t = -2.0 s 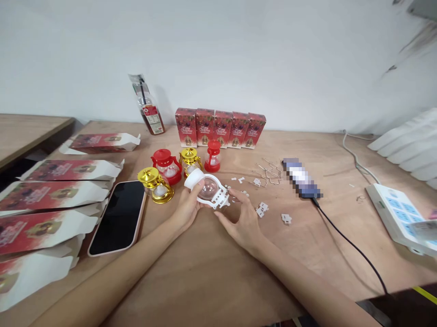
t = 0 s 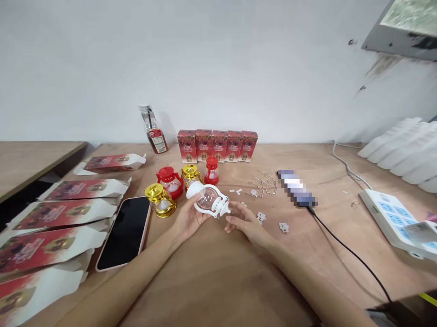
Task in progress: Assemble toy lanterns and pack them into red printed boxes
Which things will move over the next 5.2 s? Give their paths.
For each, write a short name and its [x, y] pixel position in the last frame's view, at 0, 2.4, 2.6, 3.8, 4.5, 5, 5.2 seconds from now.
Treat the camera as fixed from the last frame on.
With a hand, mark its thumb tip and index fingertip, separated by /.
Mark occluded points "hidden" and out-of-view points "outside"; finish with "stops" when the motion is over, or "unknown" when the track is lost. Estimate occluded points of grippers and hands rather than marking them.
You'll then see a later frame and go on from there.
white toy lantern: [209, 200] [228, 209] stops
red printed box: [112, 163] [116, 162] [117, 164] [188, 231] [185, 248] stops
left hand: [201, 194]/[207, 187] [127, 174]/[118, 149] [127, 170]/[122, 155] unknown

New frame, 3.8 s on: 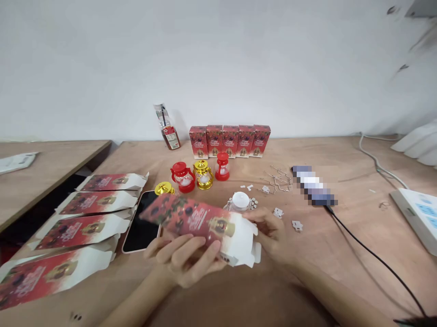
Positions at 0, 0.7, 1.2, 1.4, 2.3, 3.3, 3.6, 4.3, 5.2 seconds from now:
red printed box: [199, 224] [197, 239] [193, 240] [194, 240] [201, 262] [205, 276] [205, 276] [203, 279] [225, 233]
right hand: [247, 230]/[243, 224] [239, 242]/[230, 236] [230, 253]/[232, 243] [231, 253]/[233, 248] [239, 257]/[234, 256] [233, 269]/[237, 250] [233, 269]/[235, 245] [237, 268]/[233, 246] [222, 270]/[227, 255]

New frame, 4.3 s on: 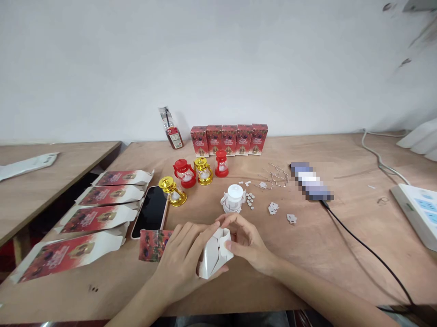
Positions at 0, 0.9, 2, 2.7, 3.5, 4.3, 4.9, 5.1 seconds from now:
white toy lantern: [234, 199] hidden [236, 178] [228, 174] hidden hidden hidden hidden
red printed box: [194, 249] [208, 204] [215, 188] [220, 194] [219, 193] [218, 184] [276, 137] [278, 141]
left hand: [226, 260]/[221, 224] [196, 287]/[162, 213] [226, 204]/[212, 174] [227, 205]/[203, 177] [223, 208]/[216, 182] [225, 199]/[208, 172] [226, 206]/[226, 189] [226, 207]/[227, 190]
right hand: [227, 247]/[226, 231] [213, 247]/[211, 227] [239, 176]/[245, 159] [217, 184]/[224, 170] [219, 181]/[221, 154] [231, 176]/[224, 156] [281, 143]/[298, 116] [280, 144]/[289, 125]

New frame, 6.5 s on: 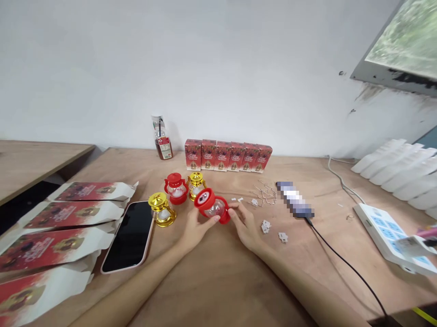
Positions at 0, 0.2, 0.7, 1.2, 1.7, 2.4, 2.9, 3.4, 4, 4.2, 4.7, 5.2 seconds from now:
red toy lantern: [213, 205] [209, 207] [214, 209] [220, 215] [215, 207] [218, 208] [218, 210] [221, 212] [217, 209] [215, 206] [220, 212] [225, 215]
left hand: [218, 214]/[214, 205] [217, 213]/[208, 199] [215, 214]/[213, 197] [215, 217]/[221, 202] [218, 214]/[213, 197] [219, 216]/[214, 198] [219, 217]/[215, 200] [220, 219]/[219, 200] [219, 216]/[214, 199] [217, 215]/[211, 199] [218, 219]/[218, 200] [220, 222]/[223, 202]
right hand: [228, 211]/[226, 211] [228, 210]/[224, 208] [239, 212]/[231, 210] [230, 217]/[225, 218] [235, 209]/[233, 206] [226, 213]/[225, 213] [230, 211]/[230, 213] [238, 212]/[238, 212] [239, 206]/[233, 202] [227, 211]/[226, 207] [237, 204]/[233, 205] [236, 215]/[229, 213]

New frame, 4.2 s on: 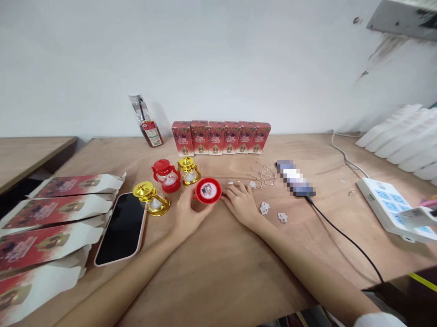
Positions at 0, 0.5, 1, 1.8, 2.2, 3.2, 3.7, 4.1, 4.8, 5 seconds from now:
red toy lantern: [206, 193] [212, 198] [218, 201] [219, 202] [218, 202] [212, 204] [212, 204] [209, 203] [212, 205] [214, 207]
small white battery cover: [253, 184] [253, 184] [253, 184] [253, 184] [253, 184] [252, 184] [251, 183] [228, 195] [228, 196] [219, 209]
left hand: [212, 201]/[204, 185] [214, 204]/[211, 186] [215, 208]/[217, 187] [214, 208]/[217, 189] [215, 209]/[217, 190] [216, 208]/[211, 192] [215, 207]/[210, 192] [216, 206]/[209, 191] [217, 209]/[211, 193] [218, 210]/[213, 195]
right hand: [223, 195]/[222, 192] [233, 188]/[229, 189] [231, 199]/[224, 198] [233, 198]/[227, 199] [233, 201]/[226, 200] [244, 186]/[237, 181] [252, 184]/[250, 185] [231, 199]/[229, 195] [232, 206]/[230, 206] [226, 214]/[216, 219]

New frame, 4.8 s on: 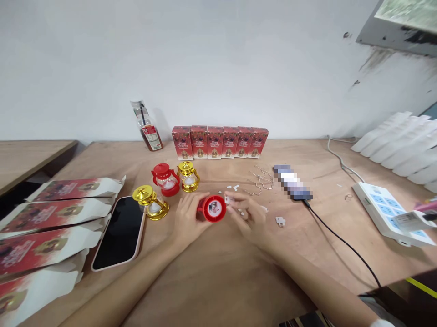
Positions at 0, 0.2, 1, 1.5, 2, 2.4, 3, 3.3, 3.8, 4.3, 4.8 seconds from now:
small white battery cover: [227, 200] [217, 213] [217, 211] [215, 208] hidden hidden hidden hidden hidden hidden hidden
left hand: [216, 213]/[210, 197] [216, 214]/[212, 198] [218, 214]/[211, 198] [216, 211]/[208, 198] [216, 212]/[207, 200] [212, 209]/[207, 198] [213, 209]/[207, 197] [214, 210]/[206, 196] [214, 210]/[205, 197] [211, 211]/[206, 198] [209, 206]/[201, 193]
right hand: [231, 210]/[228, 209] [224, 217]/[215, 222] [226, 214]/[215, 218] [219, 220]/[216, 210] [217, 220]/[218, 211] [218, 218]/[221, 209] [218, 218]/[221, 211] [218, 218]/[219, 205] [220, 217]/[219, 209] [233, 209]/[228, 199] [236, 209]/[229, 213]

